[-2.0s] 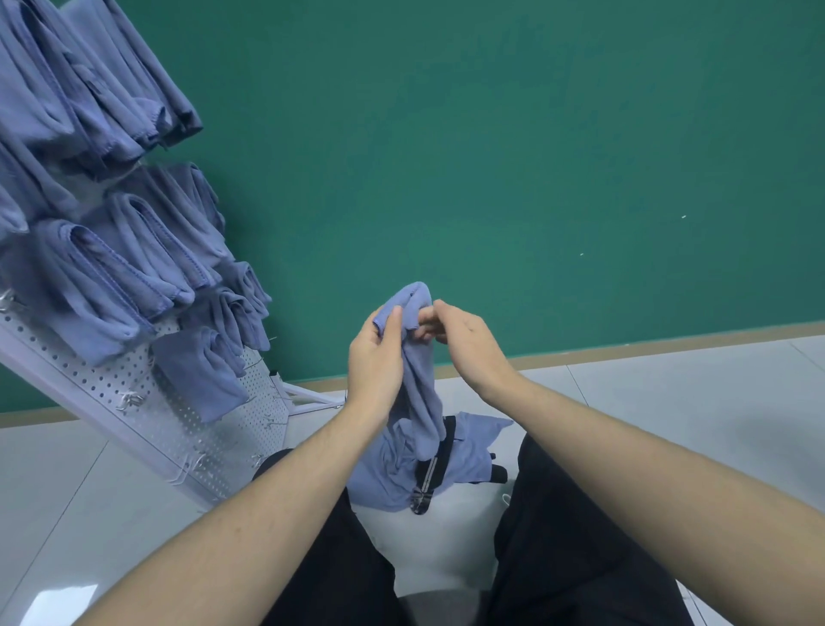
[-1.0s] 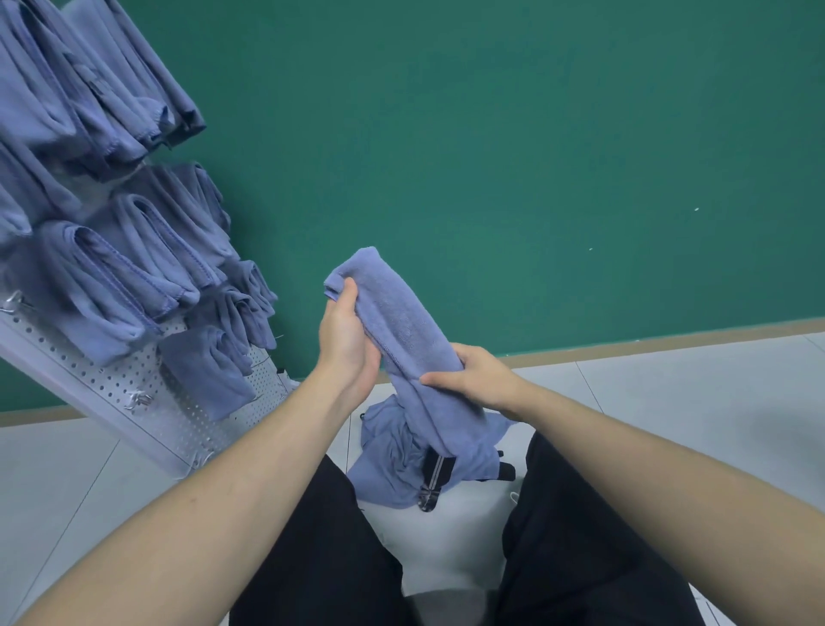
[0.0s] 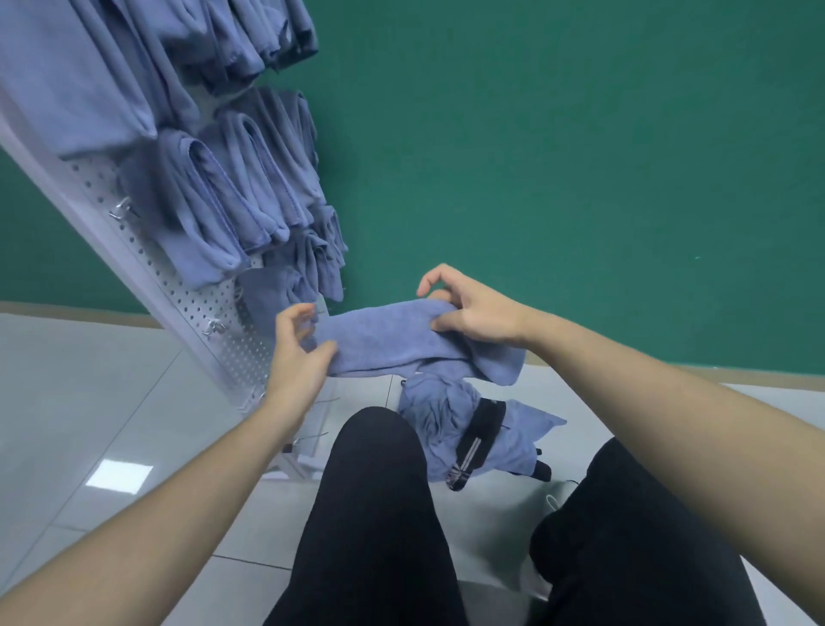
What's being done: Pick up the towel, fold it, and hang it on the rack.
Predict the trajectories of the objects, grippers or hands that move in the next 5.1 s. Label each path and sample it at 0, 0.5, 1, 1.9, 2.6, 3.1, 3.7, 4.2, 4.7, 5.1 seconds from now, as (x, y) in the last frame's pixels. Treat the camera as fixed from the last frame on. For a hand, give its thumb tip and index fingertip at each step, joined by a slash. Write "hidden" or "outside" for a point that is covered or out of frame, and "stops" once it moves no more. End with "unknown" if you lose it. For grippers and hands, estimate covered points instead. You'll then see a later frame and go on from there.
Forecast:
blue towel: (410, 338) (353, 349) (283, 320) (280, 330) (270, 344) (276, 358) (265, 337) (256, 342) stops
left hand: (330, 346)/(316, 309) (318, 330)/(316, 332) (234, 299)/(240, 287) (219, 289)/(234, 295) (224, 294)/(227, 289) (231, 313)/(239, 300) (261, 365)/(232, 331) (328, 343)/(326, 329) (426, 332)/(425, 319) (448, 365)/(449, 359)
right hand: (437, 324)/(424, 298) (352, 324)/(335, 305) (271, 281)/(272, 289) (266, 277)/(263, 284) (264, 303)/(259, 322) (223, 313)/(246, 298) (255, 338)/(266, 340) (364, 337)/(372, 325) (477, 346)/(475, 340) (488, 372)/(486, 371)

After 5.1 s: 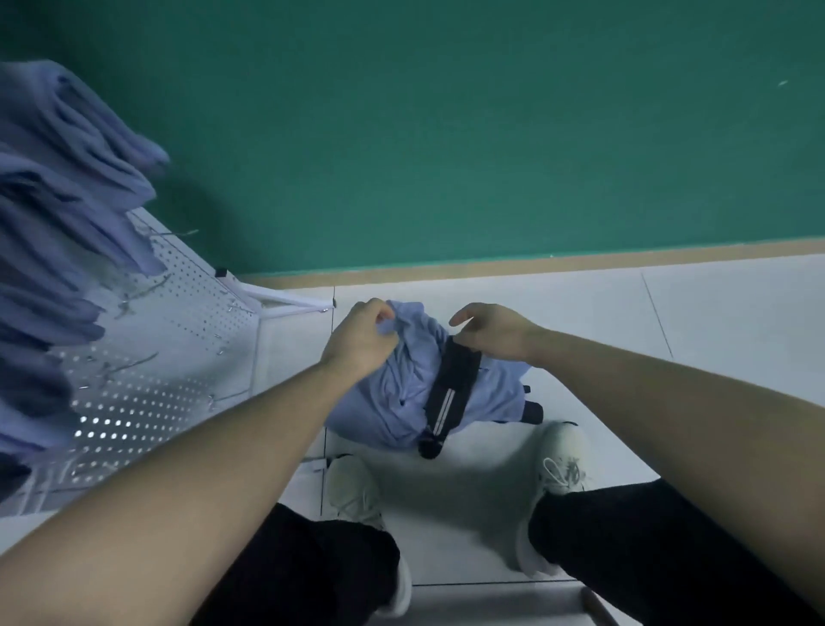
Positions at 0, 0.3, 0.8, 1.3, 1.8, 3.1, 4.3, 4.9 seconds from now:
blue towel: (410, 361) (410, 361) (409, 351) (409, 349) (455, 356) (481, 415) (475, 398) (459, 395)
left hand: (390, 331)/(391, 321) (404, 345)/(407, 344) (406, 364)/(403, 354) (414, 341)/(414, 335) (404, 297)/(404, 299) (488, 340)/(488, 327) (401, 322)/(429, 291) (360, 305)/(346, 280)
right hand: (454, 334)/(451, 329) (456, 350)/(448, 349) (416, 355)/(425, 341) (421, 333)/(416, 336) (450, 328)/(473, 325) (471, 332)/(510, 308) (524, 351)/(532, 360) (547, 337)/(579, 334)

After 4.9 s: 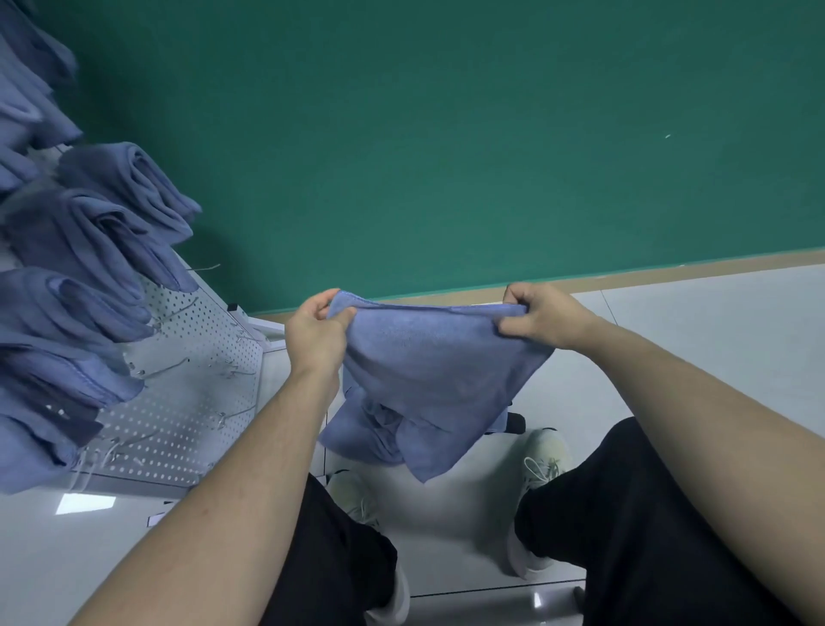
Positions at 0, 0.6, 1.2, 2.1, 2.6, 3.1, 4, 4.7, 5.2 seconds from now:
blue towel: (432, 374) (429, 365) (424, 378) (422, 389) (419, 368) (412, 368) (425, 363) (457, 310) (550, 222)
left hand: (351, 306)/(340, 288) (360, 308)/(352, 311) (405, 300)/(408, 303) (427, 303)/(421, 304) (392, 289)/(392, 296) (378, 293)/(378, 298) (372, 287)/(373, 289) (369, 131)/(363, 112) outside
right hand: (497, 324)/(518, 317) (483, 290)/(520, 298) (438, 300)/(453, 306) (431, 307)/(422, 293) (452, 322)/(457, 312) (443, 345)/(452, 336) (475, 313)/(482, 310) (558, 99)/(549, 100) outside

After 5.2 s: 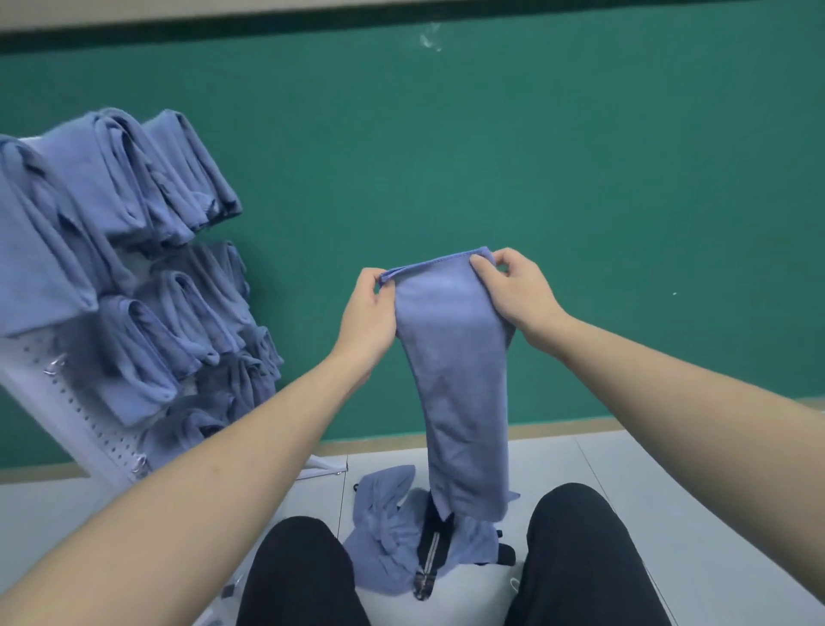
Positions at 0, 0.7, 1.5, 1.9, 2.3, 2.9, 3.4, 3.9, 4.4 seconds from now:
blue towel: (459, 374) (440, 390) (437, 423) (433, 406) (477, 402) (416, 396) (458, 413) (427, 399) (418, 441)
left hand: (388, 277)/(400, 282) (380, 296)/(396, 292) (394, 339)/(401, 333) (369, 343)/(388, 346) (429, 371)/(436, 363) (400, 339)/(408, 340) (408, 352)/(422, 364) (400, 351)/(415, 353) (381, 354)/(387, 355)
right hand: (475, 255)/(480, 274) (471, 255)/(473, 278) (456, 343)/(444, 347) (438, 331)/(448, 337) (466, 318)/(470, 326) (448, 362)/(442, 374) (461, 325)/(459, 342) (445, 372)/(441, 359) (447, 355)/(454, 362)

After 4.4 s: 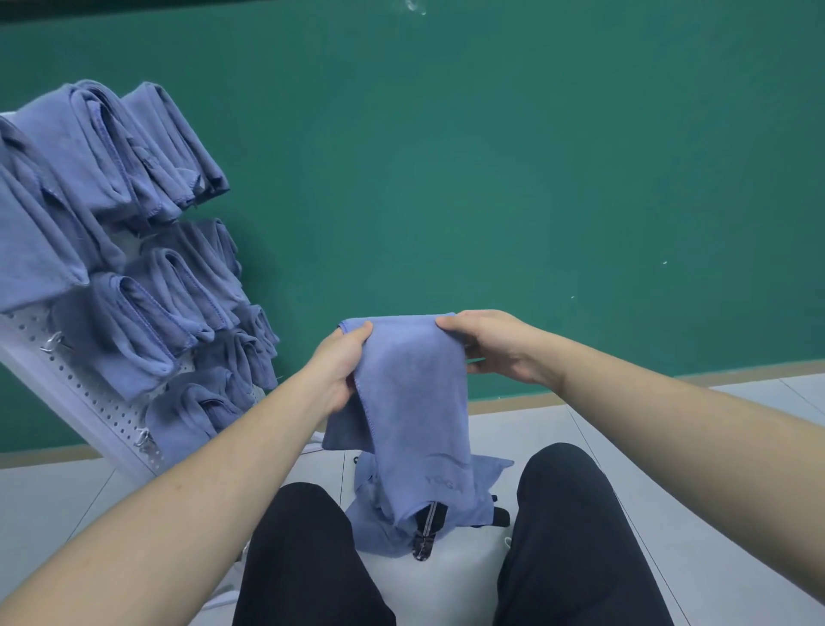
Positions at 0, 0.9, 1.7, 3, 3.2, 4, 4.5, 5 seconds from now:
blue towel: (410, 407) (431, 409) (433, 411) (434, 387) (420, 381) (427, 392) (428, 381) (430, 371)
left hand: (373, 325)/(379, 326) (394, 361)/(393, 343) (392, 360)/(398, 347) (412, 325)/(397, 327) (401, 321)/(385, 332) (417, 321)/(420, 328) (405, 311)/(422, 311) (391, 303)/(410, 304)
right hand: (436, 324)/(443, 330) (449, 343)/(444, 327) (462, 353)/(457, 343) (433, 315)/(446, 308) (424, 329)/(429, 320) (422, 315)/(429, 321) (423, 326)/(412, 313) (413, 347)/(440, 318)

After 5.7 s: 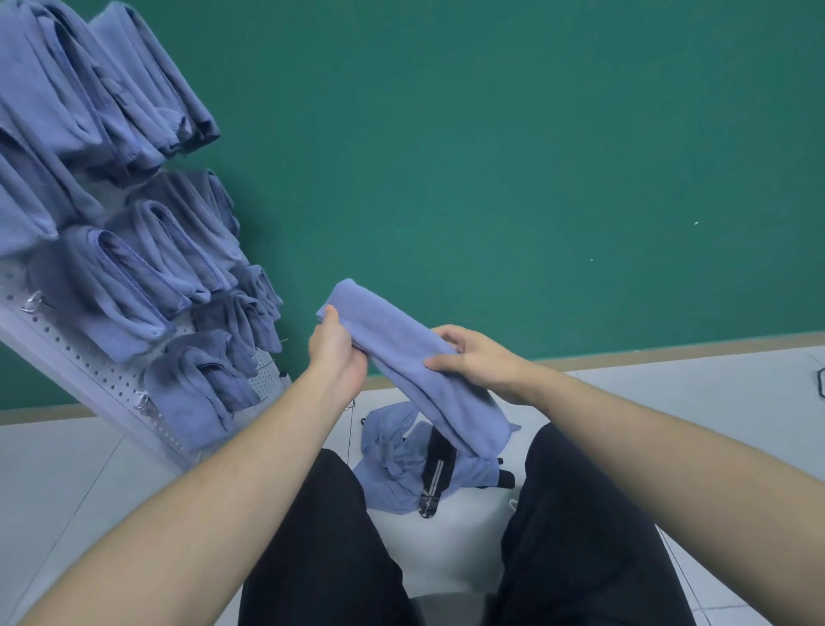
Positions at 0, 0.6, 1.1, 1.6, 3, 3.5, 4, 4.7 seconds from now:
blue towel: (412, 364) (405, 382) (352, 392) (296, 421) (250, 487) (254, 485) (235, 467) (235, 467)
left hand: (337, 306)/(353, 306) (356, 373)/(364, 334) (329, 384)/(334, 378) (280, 413)/(283, 409) (220, 466)/(225, 454) (238, 476)/(234, 451) (323, 422)/(326, 407) (398, 418)/(401, 415)
right hand: (424, 363)/(420, 346) (406, 365)/(398, 344) (354, 370)/(346, 352) (299, 388)/(299, 395) (227, 462)/(241, 455) (252, 470)/(249, 452) (355, 419)/(347, 406) (441, 419)/(434, 413)

